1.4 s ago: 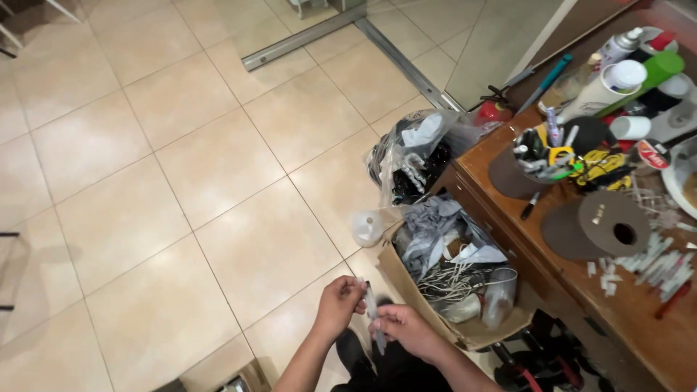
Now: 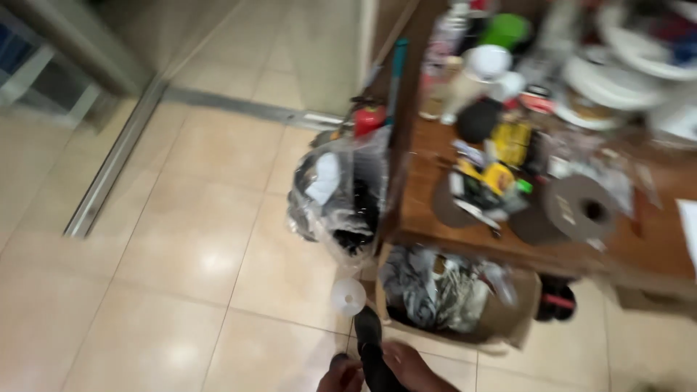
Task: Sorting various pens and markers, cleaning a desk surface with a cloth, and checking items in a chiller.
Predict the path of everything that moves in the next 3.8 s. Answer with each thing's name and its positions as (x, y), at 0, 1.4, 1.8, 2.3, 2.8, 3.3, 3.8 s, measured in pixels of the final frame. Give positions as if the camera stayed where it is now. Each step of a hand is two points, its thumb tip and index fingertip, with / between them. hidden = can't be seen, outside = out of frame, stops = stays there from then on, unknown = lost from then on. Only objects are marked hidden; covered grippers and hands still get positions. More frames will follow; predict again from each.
white pen with dark end: (647, 183) (647, 183) (673, 184) outside outside outside (618, 365)
left hand: (358, 373)/(358, 373) (662, 222)/(638, 225) (674, 208)/(651, 207) outside outside outside outside
right hand: (384, 355)/(383, 347) outside outside outside outside outside (608, 360)/(596, 357)

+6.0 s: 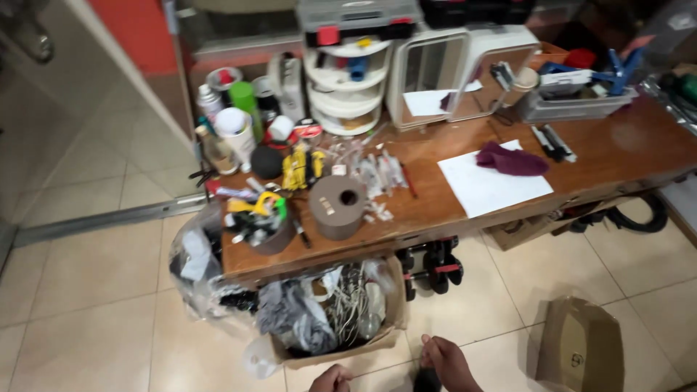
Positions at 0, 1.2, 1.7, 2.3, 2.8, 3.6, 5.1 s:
clear gray pen with dark end: hidden hidden hidden (484, 187) (477, 195) (471, 217) hidden
gray-white pen: hidden (387, 169) (404, 170) (399, 175) stops
left hand: (347, 380)/(350, 378) (393, 177)/(385, 176) (407, 169)/(401, 176) (463, 205)/(451, 191) (464, 210)/(453, 192) (465, 215)/(460, 214) (255, 366)/(261, 363)
right hand: (425, 339)/(426, 356) (498, 272)/(496, 271) (475, 212)/(472, 217) (476, 189)/(475, 189) (471, 198)/(468, 196) (475, 230)/(476, 235) unknown

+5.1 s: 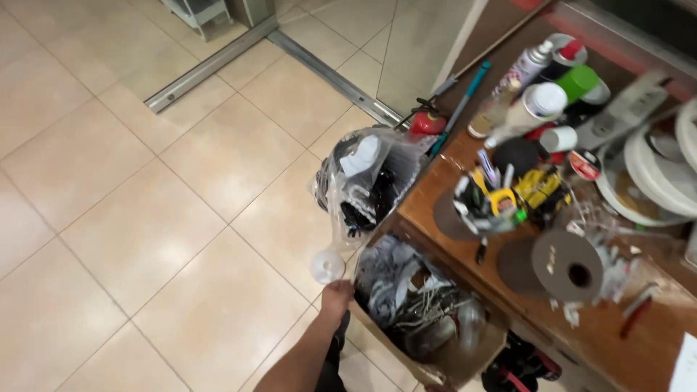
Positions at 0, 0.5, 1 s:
left hand: (351, 282)/(354, 284) (367, 234)/(366, 238) (411, 369)/(406, 370)

